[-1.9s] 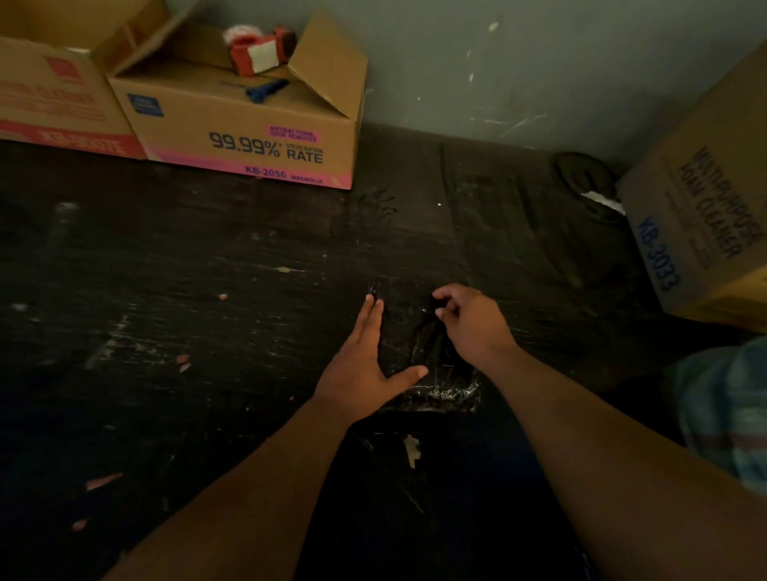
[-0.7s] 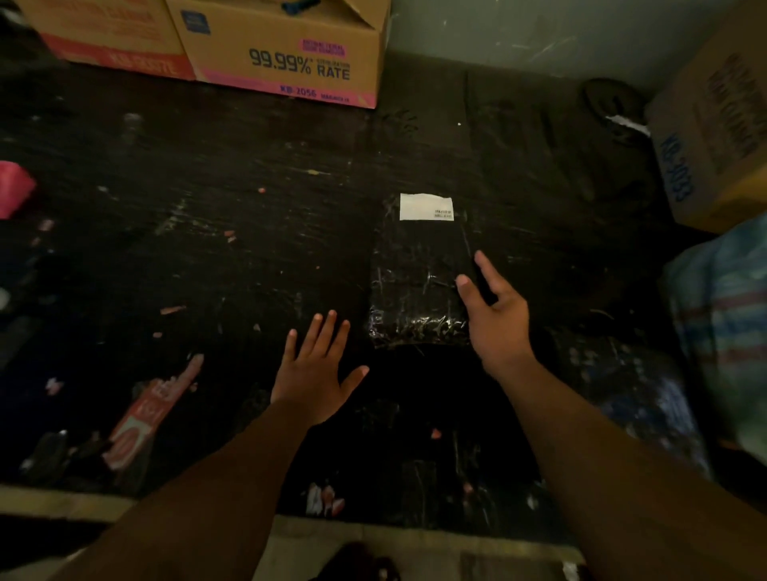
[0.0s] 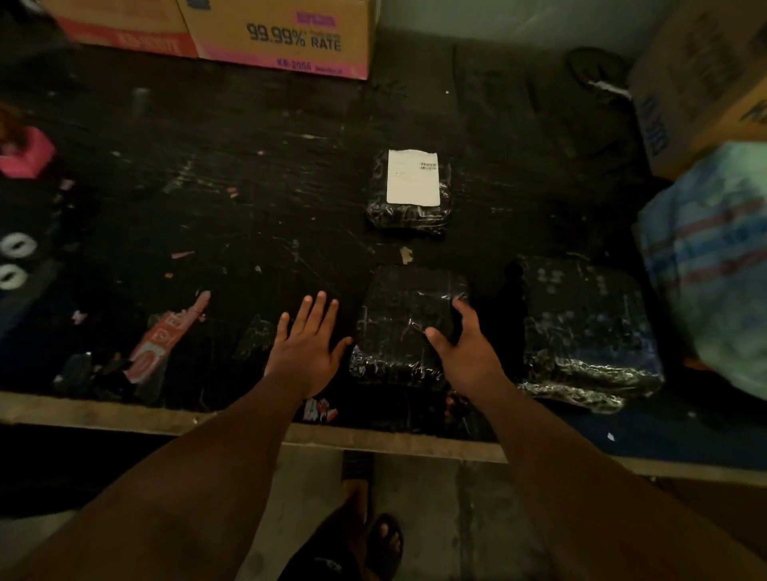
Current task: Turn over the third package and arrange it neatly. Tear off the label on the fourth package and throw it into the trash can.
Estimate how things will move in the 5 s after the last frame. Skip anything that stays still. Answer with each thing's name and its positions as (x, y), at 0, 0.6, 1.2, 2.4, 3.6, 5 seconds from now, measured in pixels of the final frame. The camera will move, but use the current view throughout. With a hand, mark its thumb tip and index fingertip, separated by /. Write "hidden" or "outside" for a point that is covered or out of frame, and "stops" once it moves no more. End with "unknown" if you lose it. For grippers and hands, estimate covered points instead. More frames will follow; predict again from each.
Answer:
white paper shipping label: (413, 177) (413, 177) (413, 177) (413, 177) (409, 180) (436, 69)
left hand: (347, 335)/(333, 298) (362, 236)/(346, 228) (415, 210)/(380, 152) (414, 219)/(379, 154) stops
right hand: (431, 326)/(457, 298) (424, 225)/(434, 215) (402, 167)/(407, 158) (408, 152)/(402, 138) (412, 142)/(407, 144) (464, 28)/(454, 25)

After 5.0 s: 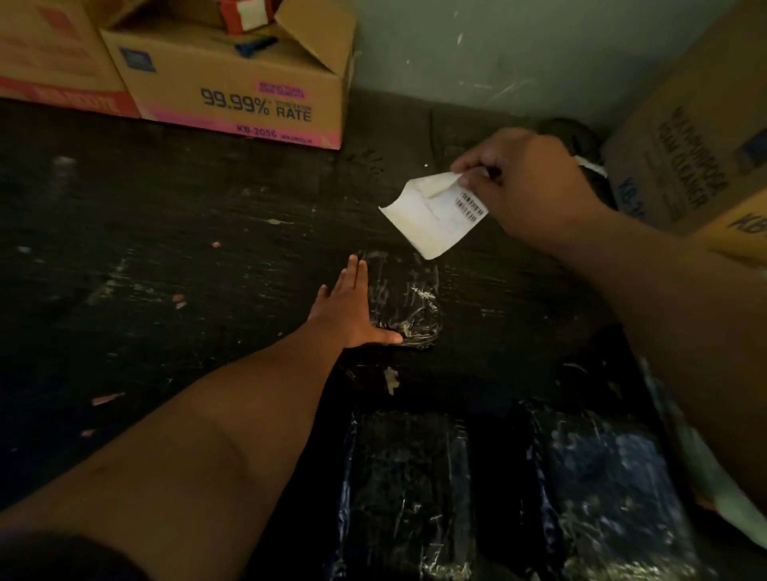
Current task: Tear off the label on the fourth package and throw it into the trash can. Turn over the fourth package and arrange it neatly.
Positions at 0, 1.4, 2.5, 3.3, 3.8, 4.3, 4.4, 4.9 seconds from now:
white paper shipping label: (434, 214) outside outside hidden hidden hidden hidden hidden
left hand: (402, 342)/(360, 258) outside outside (411, 313)/(379, 270) (427, 307)/(393, 260) stops
right hand: (467, 172)/(453, 162) outside outside (456, 309)/(453, 314) (431, 290)/(433, 300) stops

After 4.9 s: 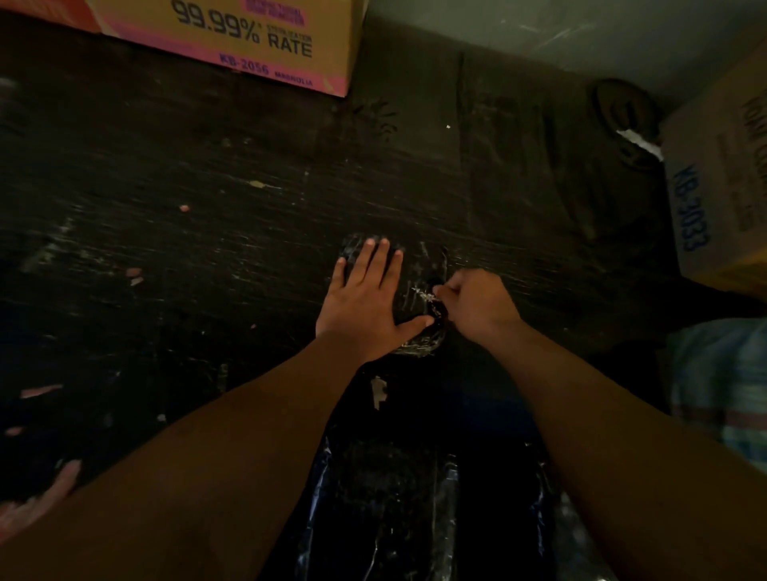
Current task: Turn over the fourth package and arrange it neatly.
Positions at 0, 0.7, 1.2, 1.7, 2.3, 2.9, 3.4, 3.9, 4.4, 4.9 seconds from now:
right hand: (436, 286)/(442, 301) (439, 288)/(443, 304) (434, 290)/(441, 303) (433, 293)/(444, 306) (441, 290)/(439, 301) (438, 291)/(434, 293) (418, 289)/(439, 289) (415, 286)/(436, 292) (448, 295)/(434, 297) (432, 293)/(444, 283)

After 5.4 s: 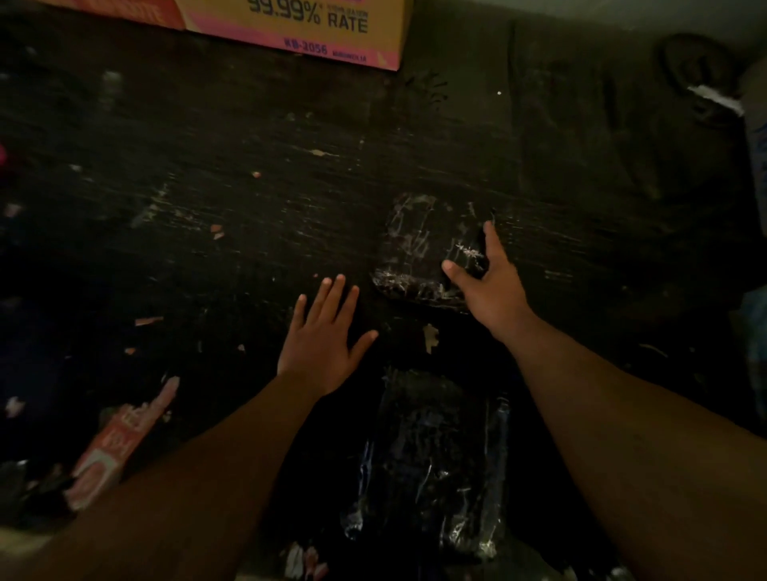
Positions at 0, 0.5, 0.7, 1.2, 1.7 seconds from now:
black plastic-wrapped package: (431, 252) (443, 306) (454, 380) (440, 476) (442, 465)
left hand: (372, 330)/(352, 284) (359, 397)/(343, 343) (356, 426)/(340, 370) (348, 447)/(336, 387) (353, 444)/(339, 382)
right hand: (441, 255)/(492, 212) (487, 304)/(517, 269) (506, 392)/(541, 344) (482, 497)/(527, 440) (484, 491)/(535, 437)

